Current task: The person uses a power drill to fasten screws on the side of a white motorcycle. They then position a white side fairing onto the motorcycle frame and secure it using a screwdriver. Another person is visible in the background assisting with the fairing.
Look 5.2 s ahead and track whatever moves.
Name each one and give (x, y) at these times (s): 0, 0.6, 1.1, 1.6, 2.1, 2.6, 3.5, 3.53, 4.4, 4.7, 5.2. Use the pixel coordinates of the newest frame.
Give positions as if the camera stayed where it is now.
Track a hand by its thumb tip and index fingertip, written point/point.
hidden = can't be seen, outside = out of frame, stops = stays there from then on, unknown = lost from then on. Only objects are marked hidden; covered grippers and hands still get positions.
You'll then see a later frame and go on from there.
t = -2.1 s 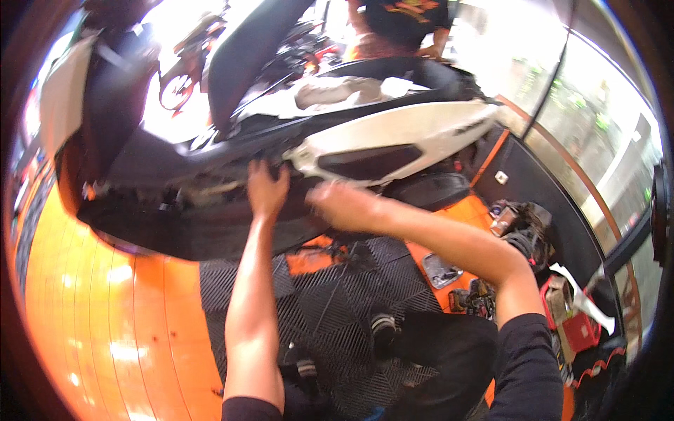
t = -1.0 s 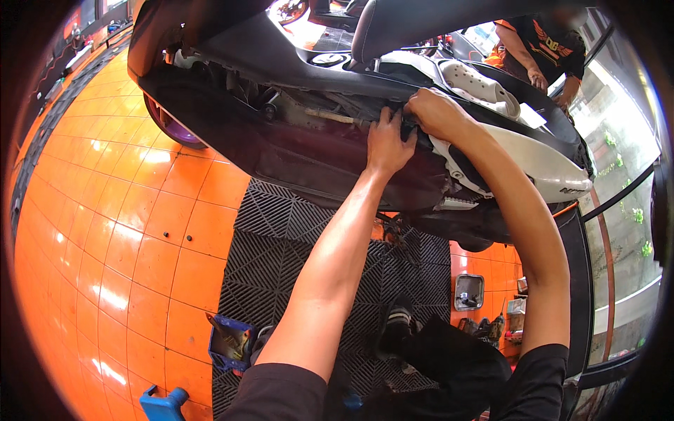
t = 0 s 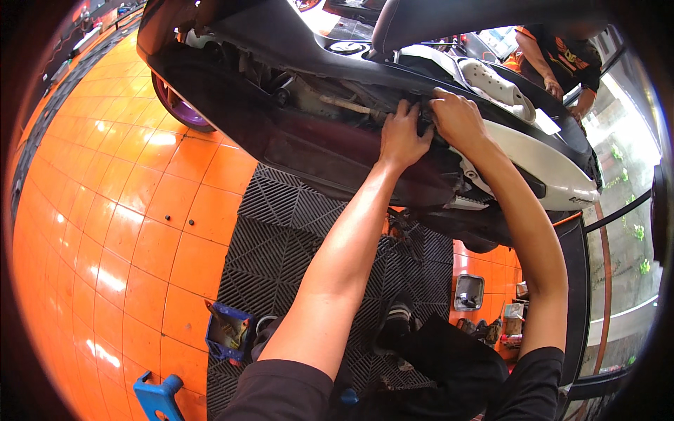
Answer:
metal T-handle socket wrench: hidden hidden hidden hidden hidden (461, 378) (461, 378) (461, 378) (481, 391) (499, 384) (532, 367)
left hand: (430, 128)/(419, 105) (429, 127)/(417, 106) (430, 128)/(419, 106) (431, 126)/(416, 102) (423, 112)/(408, 95) (406, 97)/(392, 85) (378, 68)/(370, 58) (374, 65)/(367, 56) (371, 67)/(364, 60) (367, 68)/(360, 62) (414, 109)/(401, 96)
right hand: (440, 112)/(438, 111) (439, 109)/(438, 108) (432, 111)/(434, 104) (433, 103)/(431, 95) (423, 114)/(425, 109) (536, 260)/(539, 254) (419, 395)/(418, 397) (423, 393)/(423, 396) (472, 402)/(466, 403) (489, 409)/(485, 408) (531, 402)/(534, 395)

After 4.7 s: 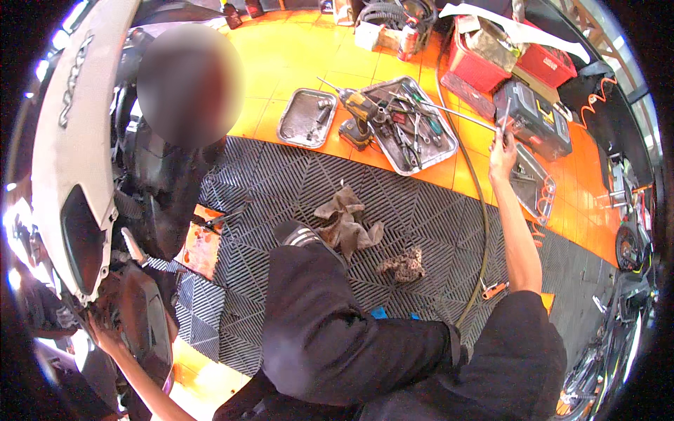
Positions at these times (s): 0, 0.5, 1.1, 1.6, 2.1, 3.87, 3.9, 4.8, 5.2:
metal T-handle socket wrench: (459, 115) (430, 88) (35, 239) (47, 297) (54, 291) (56, 297) (57, 298) (58, 316) (54, 307)
left hand: (91, 312)/(90, 307) (96, 301)/(94, 302) (97, 292)/(97, 289) (97, 293)/(96, 289) (99, 288)/(98, 285) (93, 301)/(96, 297) (93, 302)/(95, 297) (71, 312)/(74, 314) (72, 314)/(69, 312)
right hand: (501, 129)/(497, 132) (521, 92)/(512, 76) unknown

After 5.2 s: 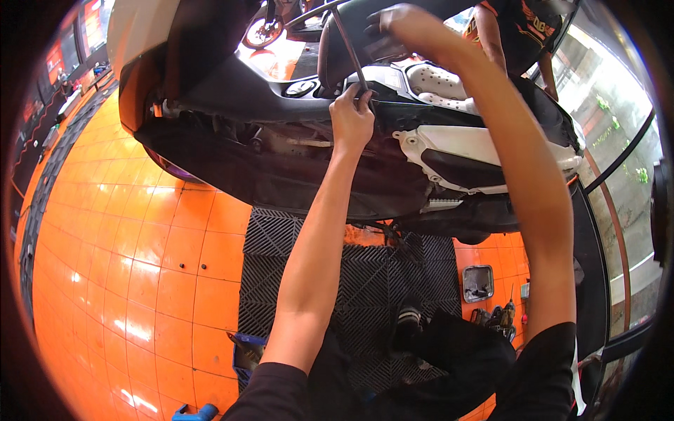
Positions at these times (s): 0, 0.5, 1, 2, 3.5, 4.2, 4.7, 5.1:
metal T-handle socket wrench: (350, 47) (374, 76) (378, 74) (389, 50) (379, 54) (418, 187) (389, 188) (378, 190)
left hand: (370, 92)/(365, 83) (381, 99)/(374, 93) (385, 106)/(379, 99) (389, 103)/(387, 97) (389, 109)/(384, 100) (374, 168)/(369, 149) (358, 144)/(354, 129) (353, 135)/(353, 121)
right hand: (372, 36)/(368, 24) (365, 47)/(369, 36) (371, 48)/(380, 42) outside (393, 11)/(392, 5) (433, 209)/(431, 208) (395, 220)/(391, 216) (378, 227)/(377, 220)

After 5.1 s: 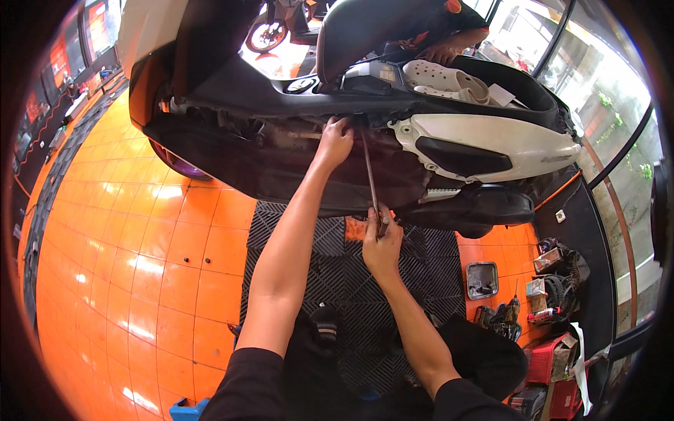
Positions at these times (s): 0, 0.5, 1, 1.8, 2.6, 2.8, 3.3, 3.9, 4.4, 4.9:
metal T-handle socket wrench: (372, 179) (424, 239) hidden hidden hidden hidden hidden hidden hidden hidden
left hand: (348, 130)/(349, 117) (388, 135)/(369, 121) (383, 133)/(363, 122) (379, 130)/(368, 121) (373, 124)/(365, 123) (371, 124)/(364, 124) (373, 127)/(364, 124) (361, 134)/(361, 132) (375, 142)/(362, 127) (376, 142)/(355, 130)
right hand: (372, 215)/(372, 209) (447, 258)/(447, 255) (487, 317)/(487, 313) (474, 323)/(473, 322) (468, 328)/(468, 328) (464, 332)/(464, 332) (543, 118)/(547, 117) (521, 97)/(525, 96) (542, 105)/(545, 105) (549, 242)/(547, 237)

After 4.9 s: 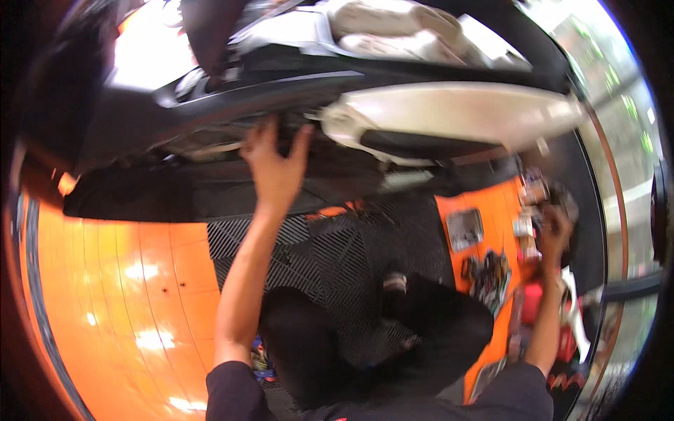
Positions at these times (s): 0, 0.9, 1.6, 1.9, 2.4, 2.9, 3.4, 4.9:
metal T-handle socket wrench: hidden hidden (523, 257) (538, 126) (286, 59) (255, 39) (245, 56) (234, 38)
left hand: (304, 133)/(273, 120) (278, 130)/(253, 119) (315, 123)/(285, 108) (313, 126)/(283, 111) (314, 127)/(286, 111) (315, 127)/(288, 111) (312, 127)/(283, 110) (280, 87)/(272, 77)
right hand: (543, 213)/(541, 205) (413, 325)/(421, 335) (553, 276)/(555, 272) (616, 163)/(608, 133) outside outside outside outside

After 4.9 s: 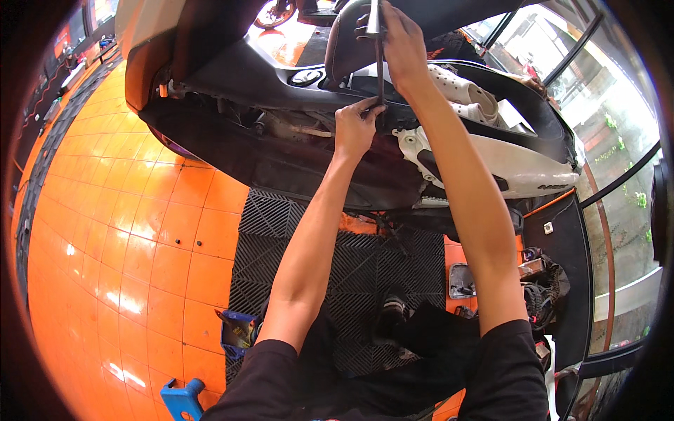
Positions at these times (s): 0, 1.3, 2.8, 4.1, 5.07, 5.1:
metal T-handle socket wrench: (380, 65) (445, 66) (451, 302) (468, 308) (437, 101) (428, 80)
left hand: (384, 107)/(379, 99) (386, 135)/(374, 128) (380, 129)/(372, 129) (384, 140)/(374, 130) (388, 141)/(380, 134) (387, 141)/(379, 134)
right hand: (393, 7)/(374, 9) (460, 46)/(461, 25) (474, 284)/(471, 272) (490, 294)/(489, 282) (458, 73)/(461, 63) (448, 62)/(451, 53)

